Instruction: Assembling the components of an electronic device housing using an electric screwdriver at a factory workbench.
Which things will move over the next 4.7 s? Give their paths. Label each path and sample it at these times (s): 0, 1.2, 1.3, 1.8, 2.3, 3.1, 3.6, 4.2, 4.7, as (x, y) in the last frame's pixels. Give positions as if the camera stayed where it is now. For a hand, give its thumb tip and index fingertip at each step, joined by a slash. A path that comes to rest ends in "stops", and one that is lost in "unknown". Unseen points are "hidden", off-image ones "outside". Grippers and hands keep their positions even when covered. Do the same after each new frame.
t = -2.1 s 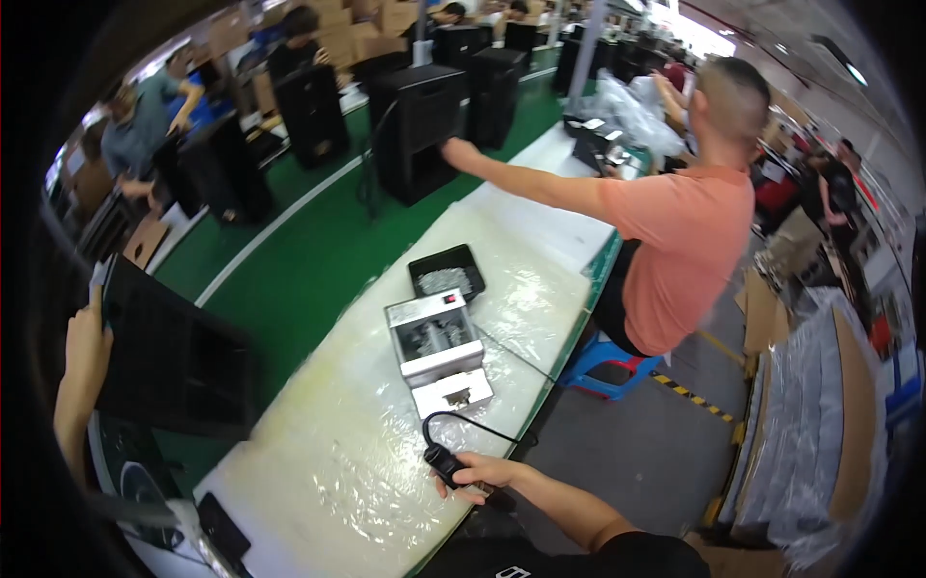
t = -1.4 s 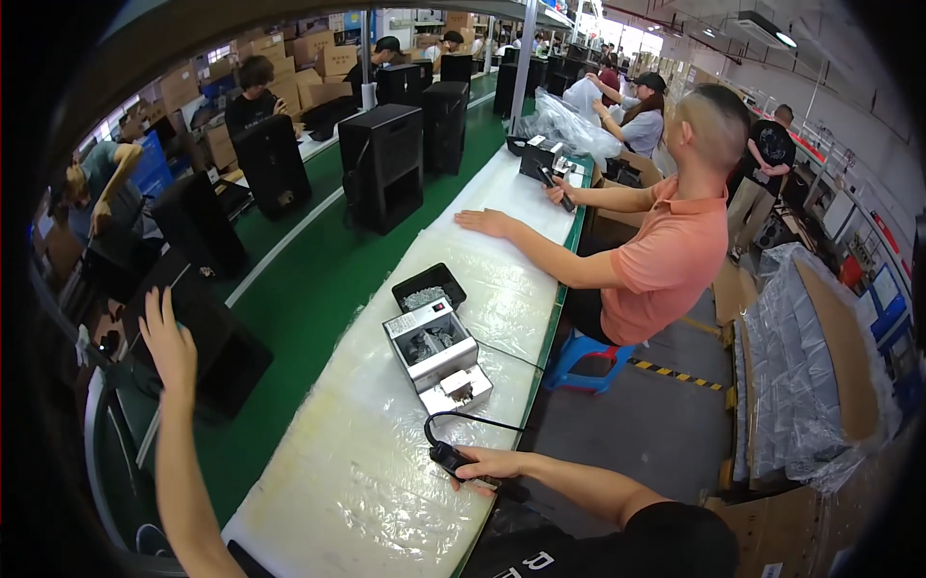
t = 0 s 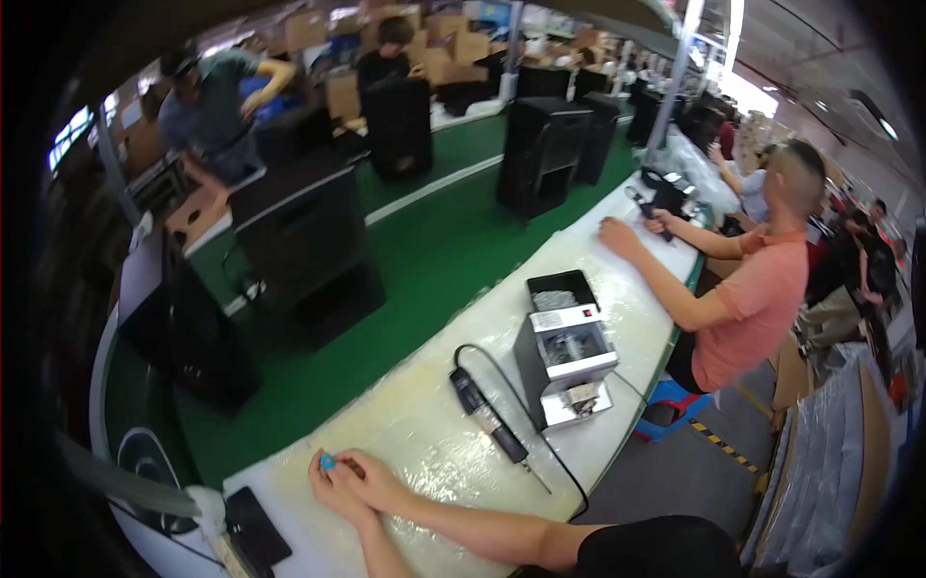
left hand: (332, 458)/(325, 448) (335, 466)/(332, 458) (331, 467)/(328, 459) (324, 471)/(319, 462) (323, 475)/(314, 466) (343, 451)/(346, 440) (320, 455)/(321, 442) (343, 458)/(335, 451) (354, 463)/(349, 454)
right hand: (339, 462)/(336, 454) (336, 459)/(326, 466) (332, 464)/(325, 474) (326, 474)/(321, 480) (331, 479)/(326, 476) (357, 460)/(350, 455) (355, 462)/(352, 460) (357, 460)/(351, 454) (363, 465)/(370, 466)

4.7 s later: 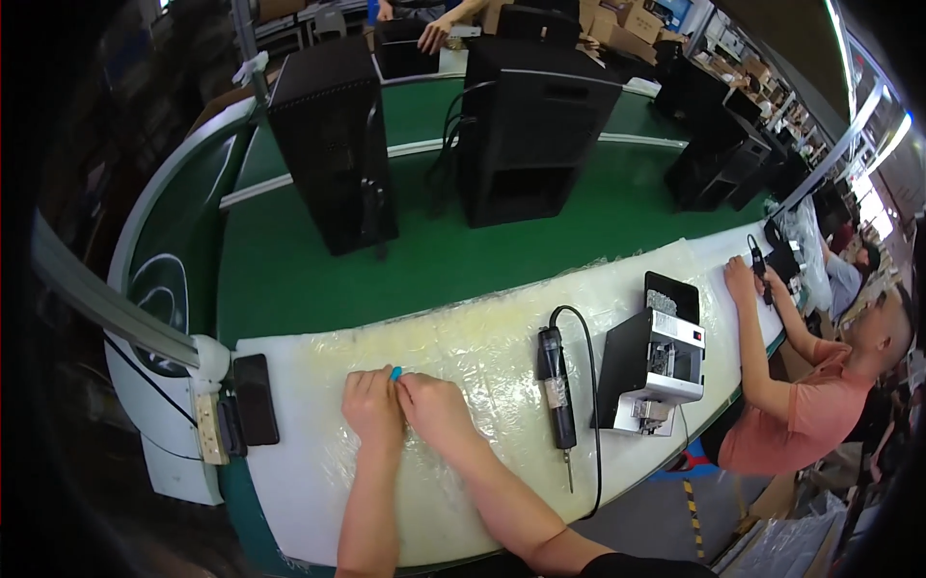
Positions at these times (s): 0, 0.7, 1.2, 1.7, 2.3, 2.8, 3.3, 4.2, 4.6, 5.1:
left hand: (391, 381)/(390, 370) (351, 361)/(359, 346) (375, 362)/(398, 343) (370, 364)/(397, 349) (365, 362)/(399, 347) (380, 366)/(419, 354) (340, 364)/(356, 357) (378, 372)/(378, 368) (367, 367)/(369, 363) (374, 369)/(385, 360)
right hand: (401, 388)/(407, 391) (391, 381)/(390, 373) (388, 386)/(390, 378) (386, 387)/(390, 382) (383, 384)/(380, 372) (391, 384)/(391, 382) (384, 384)/(384, 380) (394, 379)/(397, 376) (399, 381)/(401, 381) (390, 373)/(389, 374)

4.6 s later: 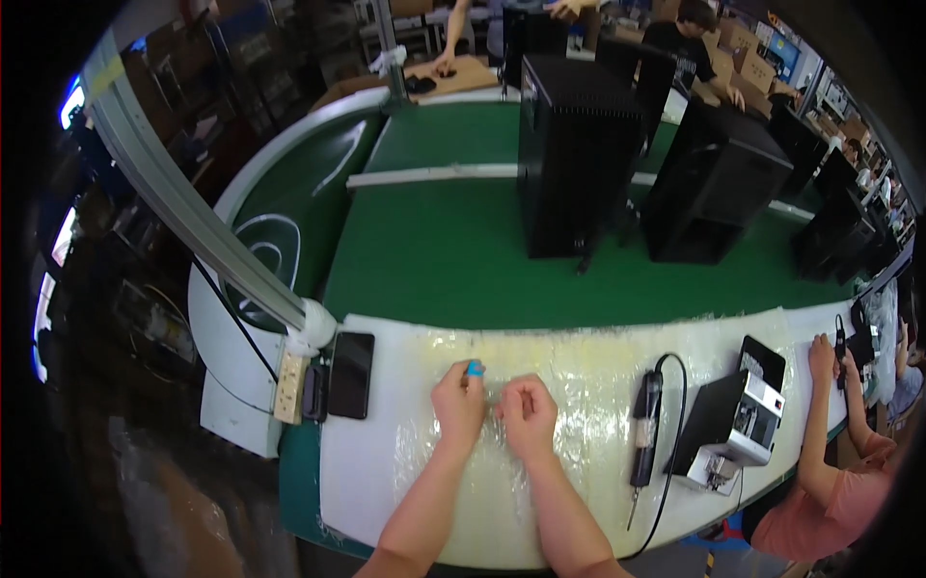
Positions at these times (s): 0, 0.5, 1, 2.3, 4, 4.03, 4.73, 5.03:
left hand: (476, 370)/(478, 366) (482, 372)/(495, 366) (491, 373)/(503, 369) (491, 374)/(503, 370) (486, 380)/(497, 370) (485, 381)/(496, 370) (467, 377)/(478, 363) (493, 391)/(505, 371)
right hand: (508, 390)/(510, 390) (497, 380)/(495, 381) (497, 381)/(494, 381) (496, 382)/(494, 381) (480, 385)/(484, 375) (479, 385)/(483, 375) (469, 391)/(470, 372) (488, 395)/(486, 379)

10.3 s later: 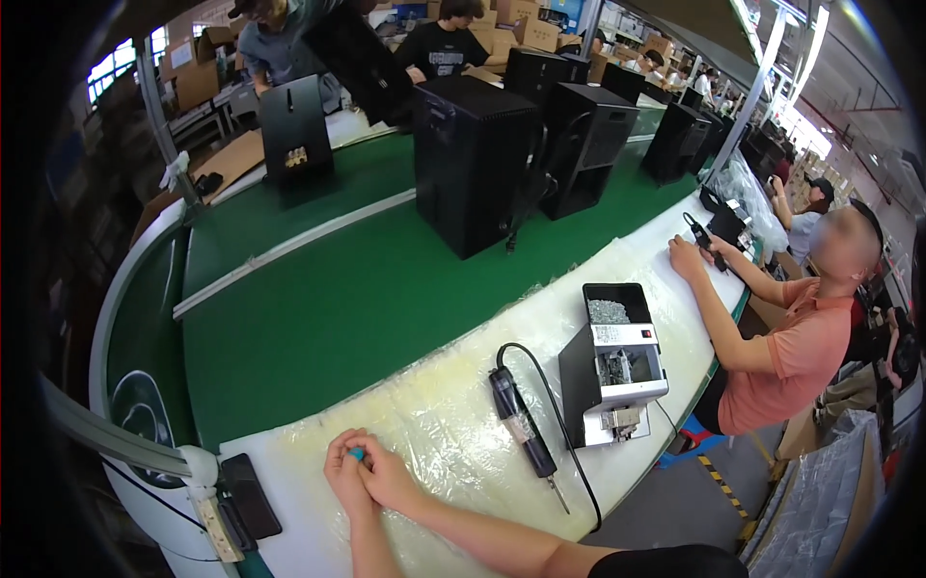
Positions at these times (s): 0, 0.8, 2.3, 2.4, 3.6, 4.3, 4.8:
black corded electric screwdriver: (522, 423) (522, 423) (522, 423) (522, 423) (718, 459) (730, 449) (720, 542)
black device housing with ribbed grille: (359, 62) (359, 62) (313, 520) (327, 540) (387, 534) (386, 522) (379, 520)
right hand: (354, 458)/(347, 444) (353, 456)/(349, 439) (461, 399)/(423, 391) (466, 405)/(428, 397) (746, 417)/(727, 394) (773, 426)/(788, 371) (805, 550)/(775, 448)

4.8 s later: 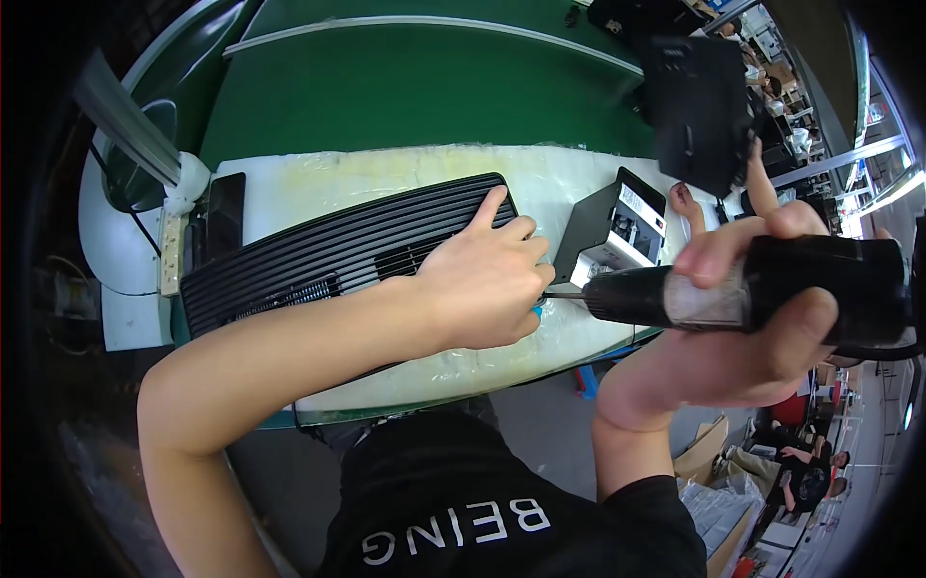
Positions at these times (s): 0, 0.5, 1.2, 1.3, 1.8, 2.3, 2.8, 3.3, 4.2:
black corded electric screwdriver: (738, 293) (720, 279) (691, 297) (689, 296) (678, 367) (674, 359) (588, 387) (608, 359) (686, 293)
black device housing with ribbed grille: (347, 270) (354, 266) (428, 266) (424, 264) (382, 277) (373, 280) (371, 280) (373, 283) (427, 260)
left hand: (525, 307)/(523, 281) (522, 312)/(520, 280) (473, 313)/(509, 234) (406, 346)/(440, 254) (420, 352)/(423, 270) (426, 352)/(424, 273) (425, 348)/(423, 274) (426, 354)/(426, 277) (327, 406)/(299, 349)
right hand: (821, 314)/(789, 195) (831, 312)/(790, 198) (714, 285)/(742, 284) (720, 286)/(745, 281) unknown

